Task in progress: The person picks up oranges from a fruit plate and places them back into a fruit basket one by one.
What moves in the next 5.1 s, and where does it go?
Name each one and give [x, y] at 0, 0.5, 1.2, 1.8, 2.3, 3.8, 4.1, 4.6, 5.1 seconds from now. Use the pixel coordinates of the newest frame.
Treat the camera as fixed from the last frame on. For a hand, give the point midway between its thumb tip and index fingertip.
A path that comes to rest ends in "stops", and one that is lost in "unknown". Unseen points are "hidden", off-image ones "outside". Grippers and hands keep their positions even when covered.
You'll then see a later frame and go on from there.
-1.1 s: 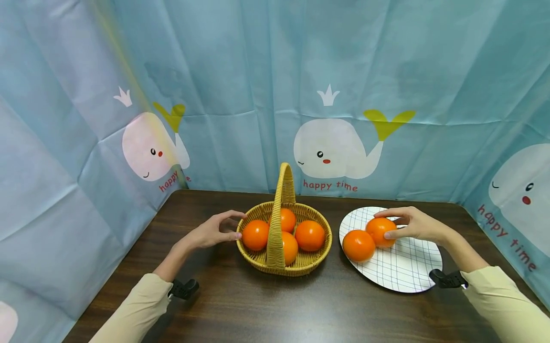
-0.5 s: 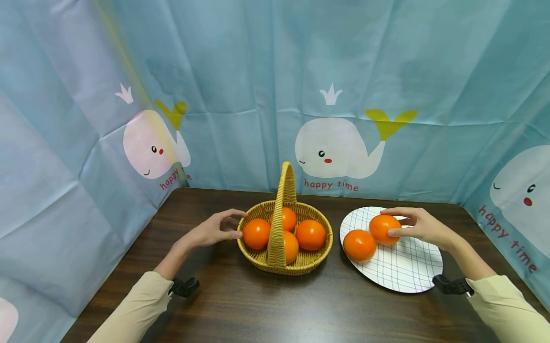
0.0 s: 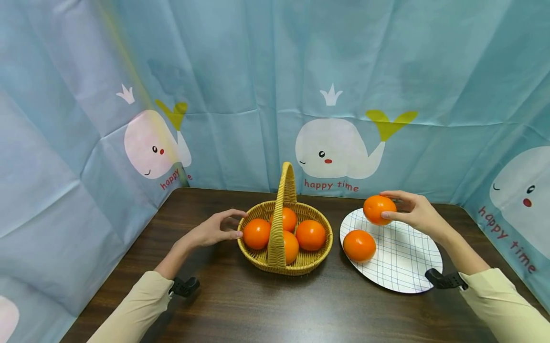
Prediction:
orange: [379, 210] [354, 201] [323, 201] [310, 202] [305, 206] stops
orange: [359, 246] [359, 246] [359, 246] [359, 246] [359, 246] [359, 246] [359, 246] [358, 245] [360, 228]
right hand: [380, 205] [353, 197] [320, 196] [307, 198] [305, 198] [362, 218] [365, 227] [359, 242] [360, 226]

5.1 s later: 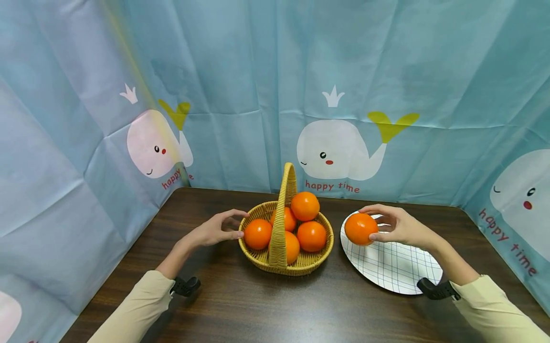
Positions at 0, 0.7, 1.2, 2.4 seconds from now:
orange: [361, 229] [340, 223] [328, 227] [312, 245]
right hand: [361, 227] [341, 222] [330, 225] [315, 244]

